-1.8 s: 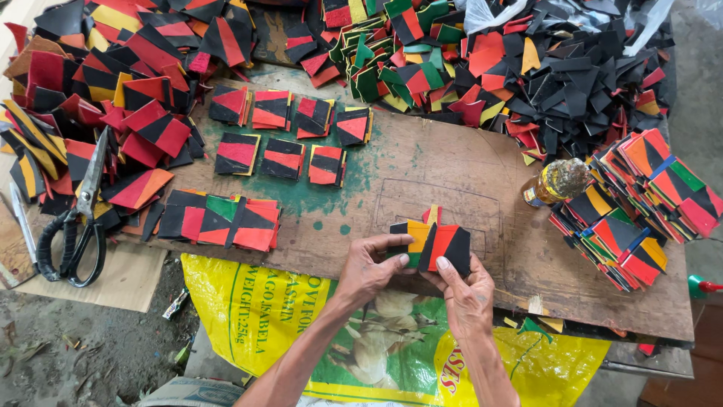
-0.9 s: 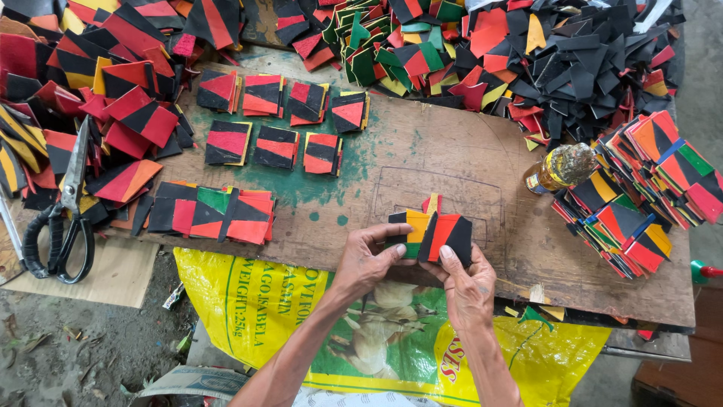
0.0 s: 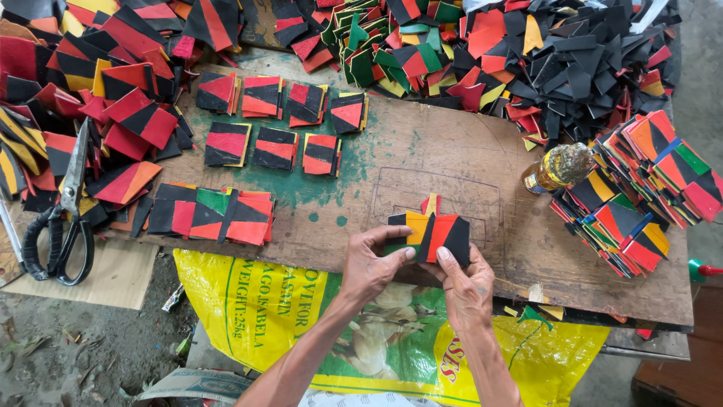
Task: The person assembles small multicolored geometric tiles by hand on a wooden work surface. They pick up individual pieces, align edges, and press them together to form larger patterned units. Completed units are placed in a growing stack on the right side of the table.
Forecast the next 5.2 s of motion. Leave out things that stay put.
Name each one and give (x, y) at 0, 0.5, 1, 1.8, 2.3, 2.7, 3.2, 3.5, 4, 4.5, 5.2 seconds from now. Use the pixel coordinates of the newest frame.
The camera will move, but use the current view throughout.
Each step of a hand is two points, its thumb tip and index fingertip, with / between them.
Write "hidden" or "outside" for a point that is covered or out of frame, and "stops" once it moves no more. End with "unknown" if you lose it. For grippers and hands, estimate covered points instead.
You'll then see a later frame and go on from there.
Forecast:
multicolored patchwork panel: (429, 239) (430, 242) (431, 243) (431, 247) (430, 248) (429, 249) (430, 251) (429, 255) (430, 256) (427, 262) (425, 263)
right hand: (442, 250)/(444, 236) (448, 256)/(446, 239) (430, 263)/(433, 241) (426, 263)/(439, 233) (425, 263)/(439, 233) (427, 262)/(438, 236) (427, 264)/(439, 236) (432, 259)/(441, 236) stops

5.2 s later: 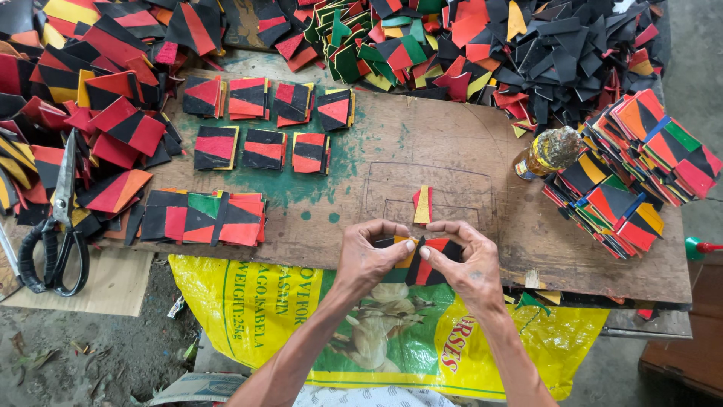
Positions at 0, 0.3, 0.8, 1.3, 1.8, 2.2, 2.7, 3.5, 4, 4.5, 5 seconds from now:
multicolored patchwork panel: (417, 258) (417, 258) (416, 256) (426, 246) (484, 243) (498, 223) (497, 224) (477, 245) stops
narrow yellow strip: (421, 205) (421, 205) (421, 205) (421, 205) (421, 205) (431, 203) (400, 185) (418, 231) (422, 236) stops
left hand: (411, 244)/(408, 234) (411, 246)/(407, 236) (408, 242)/(401, 227) (419, 236)/(409, 226) (439, 218)/(429, 204) (432, 221)/(420, 206) (409, 200)/(404, 198) (418, 242)/(420, 224) (416, 248)/(421, 223) stops
right hand: (424, 252)/(432, 229) (422, 253)/(427, 228) (431, 251)/(439, 220) (424, 252)/(424, 242) (475, 251)/(476, 245) (496, 245)/(492, 237) (496, 244)/(491, 235) (450, 253)/(454, 240) stops

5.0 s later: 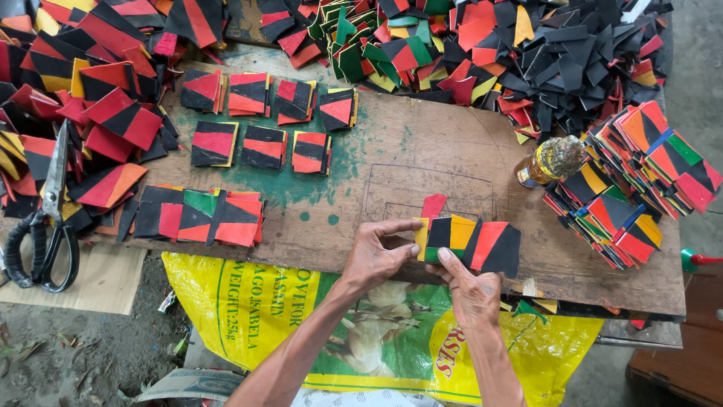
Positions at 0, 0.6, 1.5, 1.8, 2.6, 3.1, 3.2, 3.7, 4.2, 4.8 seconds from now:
multicolored patchwork panel: (473, 243) (472, 245) (469, 245) (451, 253) (454, 271) (453, 272) (453, 272) (451, 272) (451, 274) (445, 277)
narrow yellow strip: (421, 237) (421, 237) (420, 230) (420, 239) (415, 255) (413, 253) (413, 253) (410, 258) (409, 260) (406, 263)
left hand: (415, 249)/(421, 224) (416, 249)/(421, 225) (422, 241)/(417, 221) (421, 253)/(419, 230) (412, 259)/(414, 234) (415, 259)/(415, 234) (415, 261)/(414, 237) (413, 254)/(412, 235) stops
right hand: (444, 254)/(450, 241) (433, 259)/(442, 248) (441, 255)/(456, 237) (476, 248)/(502, 218) (434, 259)/(432, 224) (431, 258)/(430, 227) stops

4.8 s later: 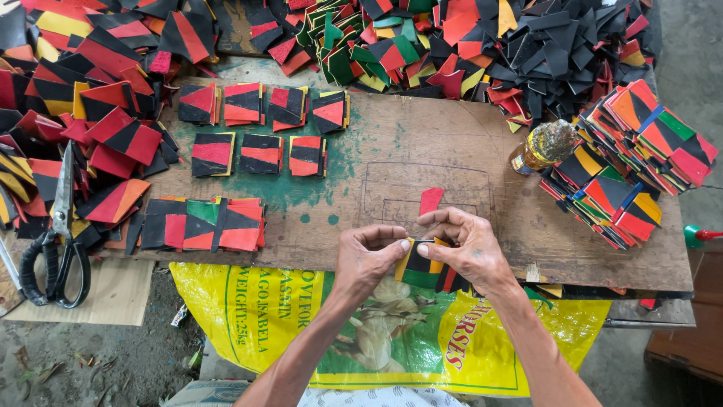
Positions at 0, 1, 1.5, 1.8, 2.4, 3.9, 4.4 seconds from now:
multicolored patchwork panel: (443, 269) (439, 270) (428, 281) (439, 272) (440, 266) (510, 252) (474, 236)
narrow yellow strip: (403, 258) (406, 256) (409, 247) (411, 244) (414, 239) (457, 239) (423, 227)
small red piece: (430, 202) (430, 202) (430, 202) (430, 202) (430, 202) (428, 211) (390, 233)
left hand: (406, 244)/(405, 234) (404, 245)/(399, 231) (407, 244)/(400, 237) (399, 250)/(395, 234) (403, 249)/(398, 241) (405, 216)/(418, 213) (395, 241)/(395, 229)
right hand: (422, 250)/(421, 222) (420, 250)/(421, 251) (411, 260)/(423, 259) (419, 256)/(421, 251) (426, 250)/(424, 245) (478, 259)/(479, 243) (440, 248)/(441, 236)

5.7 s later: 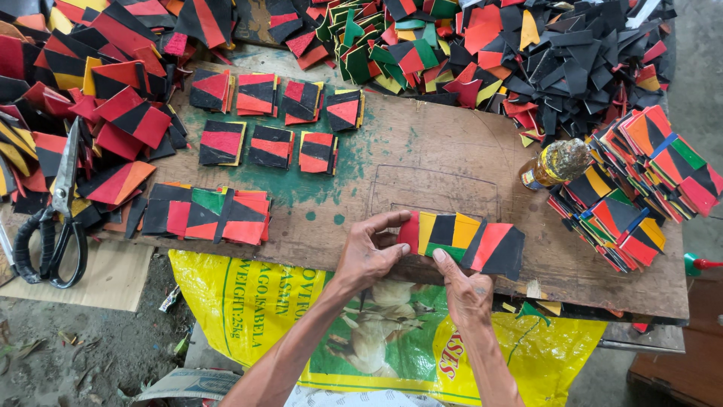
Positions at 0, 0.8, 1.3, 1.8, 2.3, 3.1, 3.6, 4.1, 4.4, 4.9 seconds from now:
multicolored patchwork panel: (476, 243) (475, 246) (478, 247) (470, 239) (454, 265) (451, 271) stops
narrow yellow strip: (426, 232) (425, 233) (429, 234) (425, 226) (435, 243) (424, 251) (420, 256) stops
small red piece: (409, 232) (409, 233) (412, 235) (408, 225) (415, 241) (408, 247) (407, 251) (406, 251) (406, 253) (403, 257)
left hand: (405, 250)/(408, 214) (405, 249)/(408, 215) (414, 250)/(411, 217) (419, 240)/(408, 209) (424, 259)/(420, 221) (409, 254)/(410, 228) (408, 250)/(410, 229) (408, 248)/(408, 228) (410, 250)/(410, 231) (410, 244)/(401, 220)
right hand: (439, 254)/(441, 241) (433, 256)/(445, 237) (429, 256)/(446, 239) (454, 259)/(473, 237) (432, 255)/(428, 223) (425, 258)/(427, 229) (426, 252)/(428, 231) stops

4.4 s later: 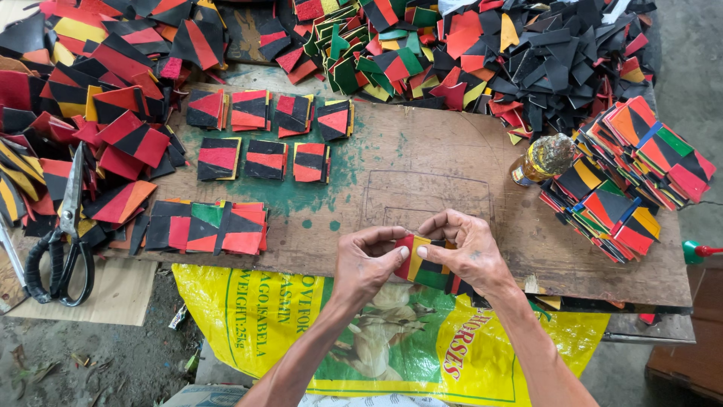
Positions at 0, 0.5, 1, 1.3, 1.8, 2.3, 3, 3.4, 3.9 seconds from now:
multicolored patchwork panel: (444, 272) (443, 272) (440, 272) (439, 274) (434, 273) (425, 277) (432, 240) (427, 234) (430, 232)
narrow yellow strip: (416, 258) (414, 258) (412, 261) (411, 262) (410, 258) (410, 259) (389, 222) (388, 218) (389, 228)
small red piece: (402, 253) (400, 257) (397, 261) (397, 263) (403, 241) (401, 239) (375, 233) (373, 220) (376, 227)
left hand: (406, 250)/(405, 232) (406, 244)/(396, 222) (403, 241)/(394, 224) (404, 242)/(394, 225) (407, 240)/(398, 222) (410, 246)/(401, 239) (371, 231)/(370, 228) stops
right hand: (421, 253)/(422, 233) (421, 249)/(422, 234) (418, 247)/(419, 234) (416, 246)/(419, 233) (419, 242)/(427, 225) (416, 238)/(420, 240) (391, 240)/(387, 228) (379, 257)/(379, 230) (428, 273)/(422, 234)

